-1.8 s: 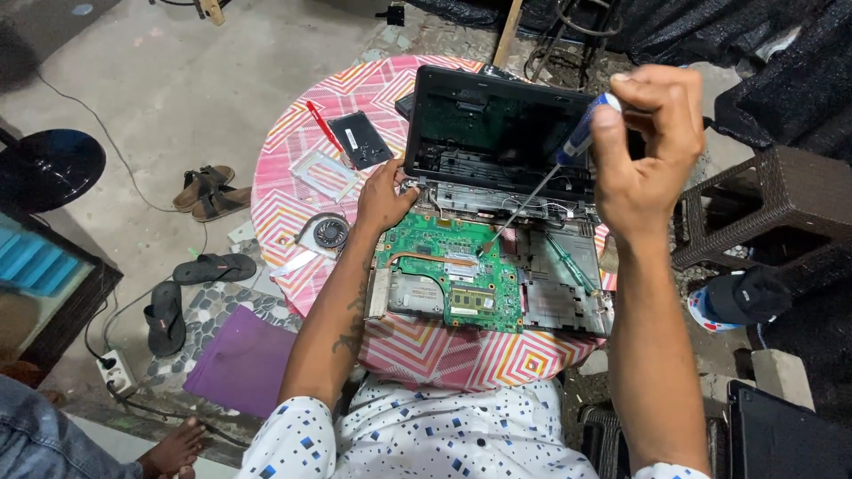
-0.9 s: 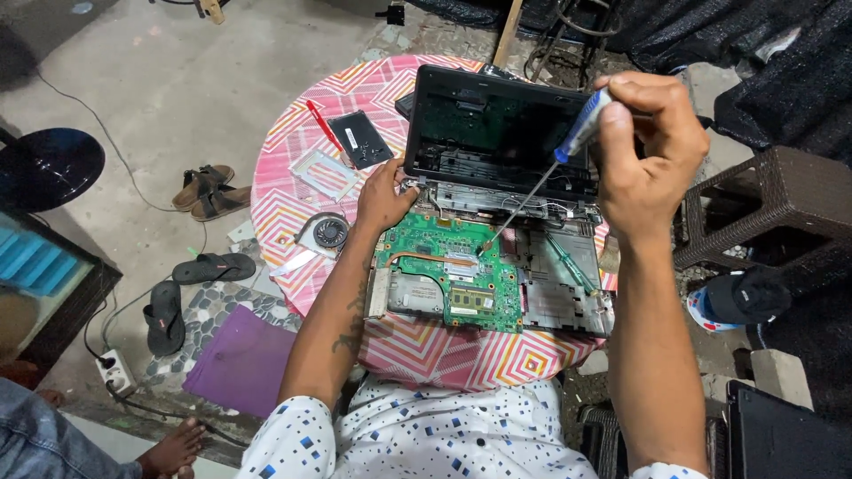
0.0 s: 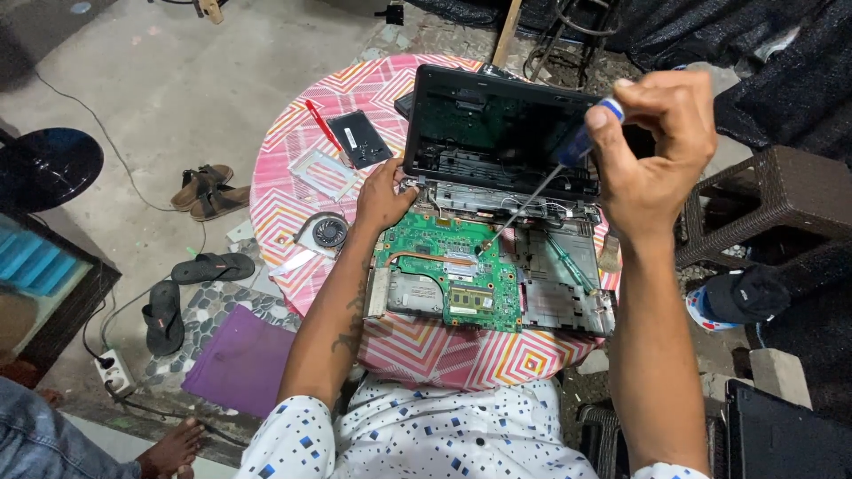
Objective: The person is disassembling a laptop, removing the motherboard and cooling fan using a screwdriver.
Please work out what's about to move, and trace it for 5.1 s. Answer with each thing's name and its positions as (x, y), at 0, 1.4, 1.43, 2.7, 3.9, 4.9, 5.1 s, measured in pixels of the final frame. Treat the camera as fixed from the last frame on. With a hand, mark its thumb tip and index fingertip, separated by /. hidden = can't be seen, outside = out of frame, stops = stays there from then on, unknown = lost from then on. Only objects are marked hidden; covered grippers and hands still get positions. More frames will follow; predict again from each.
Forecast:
left hand: (416, 189)/(406, 162) (416, 189)/(406, 162) (416, 189)/(406, 162) (416, 189)/(406, 163) (416, 189)/(405, 162) (533, 221)/(527, 193) (536, 202)/(531, 193)
right hand: (603, 105)/(617, 98) (594, 98)/(613, 99) (593, 99)/(613, 98) (588, 103)/(603, 94) (604, 108)/(608, 93) (585, 106)/(628, 94) (595, 124)/(624, 92)

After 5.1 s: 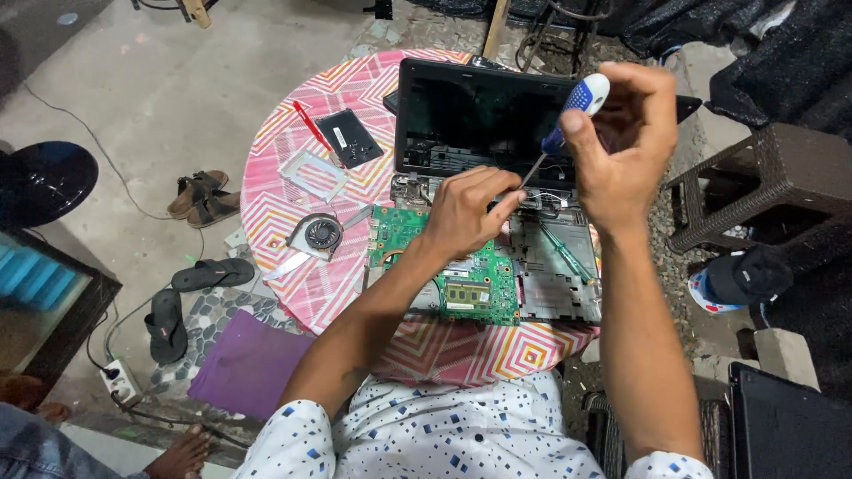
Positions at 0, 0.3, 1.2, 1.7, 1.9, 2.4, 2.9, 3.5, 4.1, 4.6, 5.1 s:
blue and white screwdriver: (549, 149) (539, 146) (538, 146) (545, 148) (538, 142) (540, 144) (537, 134) (560, 132) (523, 148) (516, 148) (495, 151)
left hand: (523, 194)/(518, 186) (512, 189)/(521, 183) (507, 191)/(522, 189) (512, 196)/(522, 189) (510, 194)/(520, 185) (514, 197)/(519, 178) (561, 125)/(558, 92) (528, 201)/(538, 155) (475, 228)/(481, 210) (472, 227)/(477, 210) (466, 230)/(467, 225)
right hand: (574, 113)/(603, 79) (497, 219)/(489, 207) (525, 201)/(527, 182) (558, 80)/(591, 77) (585, 81)/(582, 71) (569, 82)/(593, 78) (570, 85)/(580, 78) (586, 86)/(629, 52) (541, 107)/(584, 72) (532, 110)/(572, 73) (529, 98)/(536, 78)

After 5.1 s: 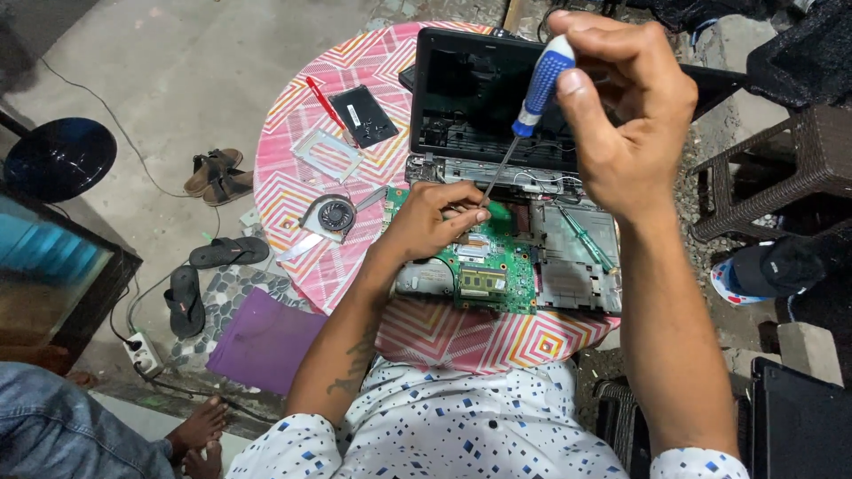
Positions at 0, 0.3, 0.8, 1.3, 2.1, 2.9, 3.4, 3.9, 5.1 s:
blue and white screwdriver: (522, 130) (509, 136) (487, 143) (491, 156) (492, 145) (495, 152) (495, 147) (498, 148) (503, 148)
left hand: (486, 214)/(487, 210) (444, 182)/(447, 172) (419, 179)/(420, 180) stops
right hand: (566, 69)/(575, 46) (551, 69)/(559, 56) (525, 90)/(537, 71) (503, 105)/(534, 88) (528, 86)/(534, 68) (510, 86)/(539, 74) (531, 88)/(536, 68) (526, 79)/(542, 66) (563, 89)/(542, 65)

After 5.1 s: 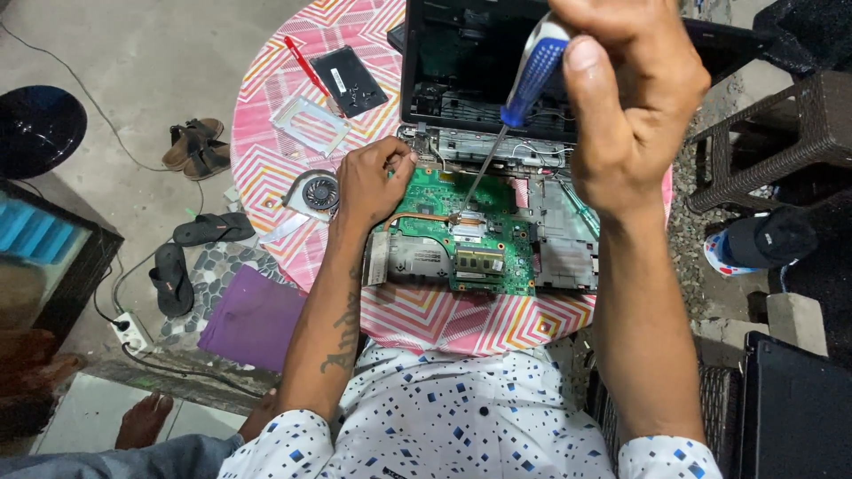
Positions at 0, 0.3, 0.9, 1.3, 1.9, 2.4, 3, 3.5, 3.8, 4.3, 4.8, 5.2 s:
blue and white screwdriver: (510, 120) (512, 122) (511, 127) (513, 120) (497, 125) (502, 124) (505, 117) (517, 120) (512, 123) (503, 113) (504, 102) (523, 102)
left hand: (413, 155)/(408, 160) (412, 155)/(409, 160) (413, 158)/(409, 162) (413, 158)/(410, 161) (412, 158)/(407, 162) (413, 159)/(409, 164) (414, 159)/(409, 162) (413, 161)/(410, 164) (415, 160)/(411, 165) (418, 165)/(415, 164) (447, 180)/(454, 167) (496, 173)/(482, 168)
right hand: (588, 45)/(560, 15) (565, 45)/(563, 24) (538, 42)/(561, 24) (543, 37)/(565, 22) (559, 42)/(558, 23) (541, 44)/(564, 27) (564, 37)/(570, 19) (554, 29)/(586, 17) (541, 30)/(573, 28) (534, 39)/(563, 16) (550, 22)/(557, 12) (541, 40)/(582, 15)

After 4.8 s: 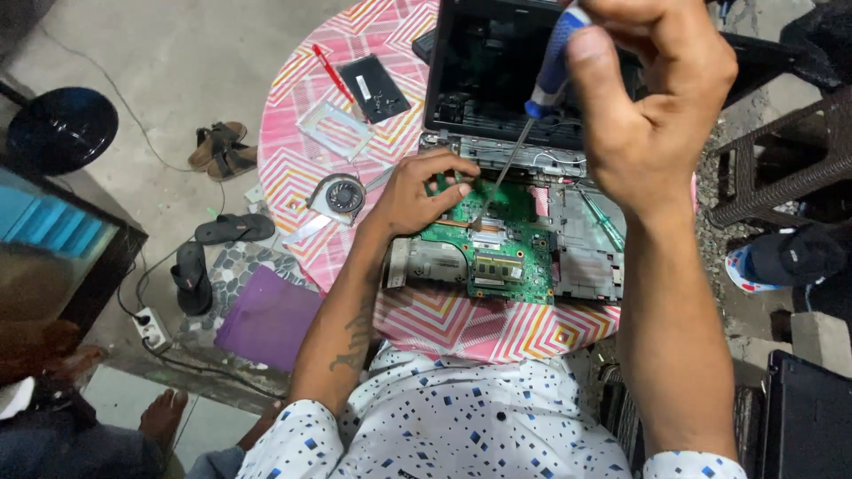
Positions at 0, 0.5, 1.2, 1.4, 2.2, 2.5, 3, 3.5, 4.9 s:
blue and white screwdriver: (534, 110) (551, 111) (562, 105) (557, 106) (537, 115) (545, 133) (527, 132) (547, 135) (526, 135)
left hand: (469, 186)/(476, 173) (519, 180)/(505, 175) (508, 187)/(506, 182) (503, 183)/(506, 183) (461, 214)/(480, 207) (463, 231)/(480, 223) stops
right hand: (584, 33)/(590, 24) (575, 51)/(614, 27) (499, 152)/(521, 162) (507, 146)/(532, 135) (572, 49)/(598, 12) (558, 51)/(609, 37) (554, 75)/(588, 24) (575, 32)/(634, 39) (572, 62)/(588, 42)

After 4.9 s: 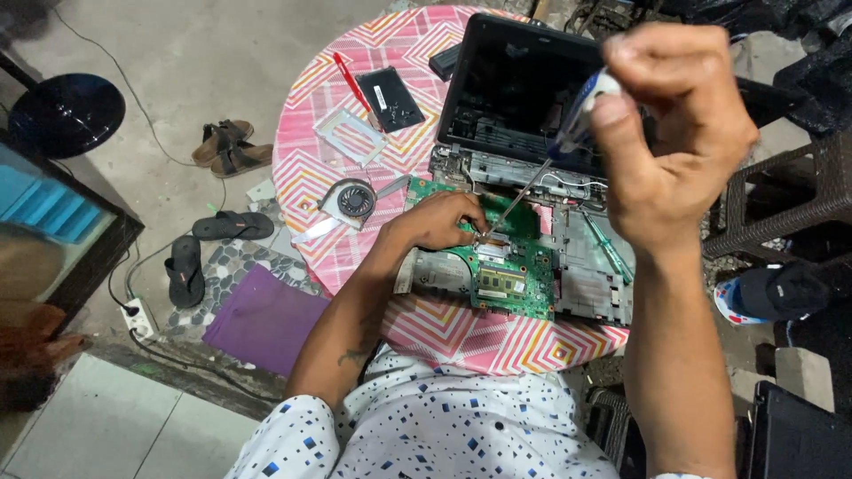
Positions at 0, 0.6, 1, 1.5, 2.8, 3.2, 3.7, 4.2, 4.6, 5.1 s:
right hand: (608, 87)/(622, 70) (587, 105)/(625, 79) (599, 86)/(619, 67) (587, 85)/(628, 76) (588, 76)/(617, 65) (622, 73)/(622, 57) (599, 76)/(630, 62) (618, 74)/(623, 63) (602, 78)/(627, 60) (626, 72)/(632, 60)

